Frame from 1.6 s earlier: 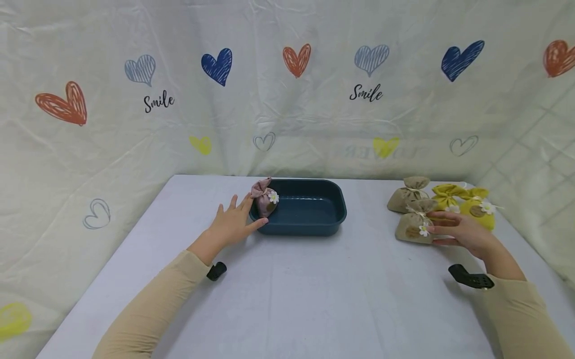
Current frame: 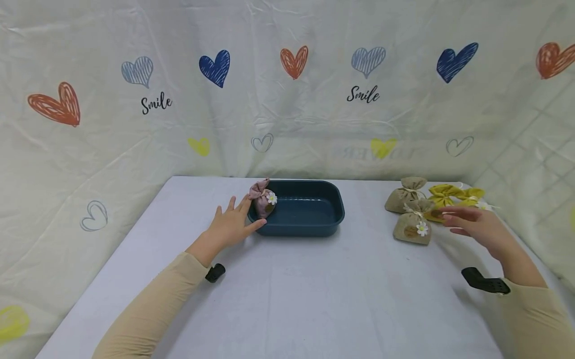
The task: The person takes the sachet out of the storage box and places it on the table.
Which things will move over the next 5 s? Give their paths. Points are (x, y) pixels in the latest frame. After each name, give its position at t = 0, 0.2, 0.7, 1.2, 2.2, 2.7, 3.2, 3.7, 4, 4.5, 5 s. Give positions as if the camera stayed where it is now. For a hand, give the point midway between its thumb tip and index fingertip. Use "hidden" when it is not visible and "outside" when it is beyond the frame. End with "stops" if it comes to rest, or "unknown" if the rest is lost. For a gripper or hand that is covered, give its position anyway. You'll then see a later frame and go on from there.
right hand: (450, 216) (451, 214) (437, 206) (418, 200) (369, 189) (341, 194) (320, 195) (304, 198) (294, 202) (285, 201) (279, 198)

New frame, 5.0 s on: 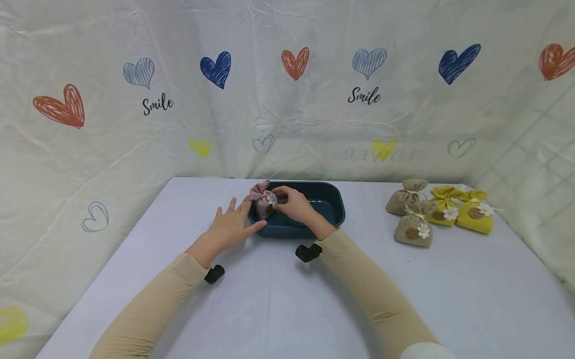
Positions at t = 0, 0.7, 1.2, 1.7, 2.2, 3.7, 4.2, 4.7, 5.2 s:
pink sachet with a white flower: (263, 201) (263, 201) (264, 204) (262, 206) (263, 207) (277, 201) (283, 199) (293, 196) (305, 191)
right hand: (279, 199) (273, 199) (279, 202) (278, 208) (277, 207) (292, 196) (298, 195) (307, 193) (321, 187)

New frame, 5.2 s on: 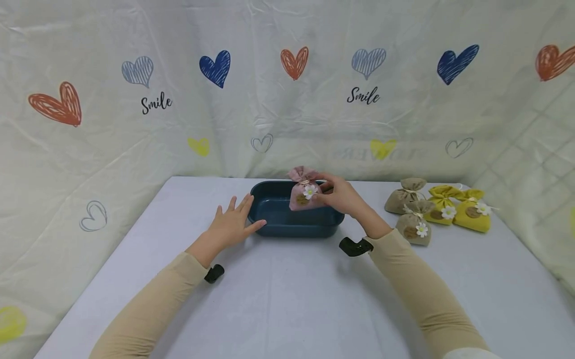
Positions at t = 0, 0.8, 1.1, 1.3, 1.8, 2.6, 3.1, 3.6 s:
pink sachet with a white flower: (305, 190) (327, 190) (339, 192) (347, 193) (366, 192) (397, 192) (418, 195) (444, 200)
right hand: (321, 186) (345, 187) (357, 188) (364, 190) (385, 190) (416, 190) (439, 195) (462, 200)

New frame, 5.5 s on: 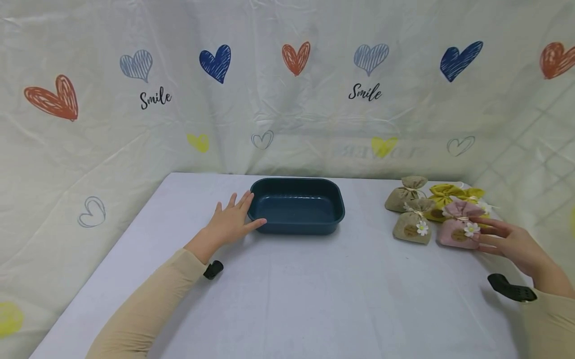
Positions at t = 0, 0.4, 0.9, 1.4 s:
right hand: (479, 230) (475, 229) (480, 232) (492, 223)

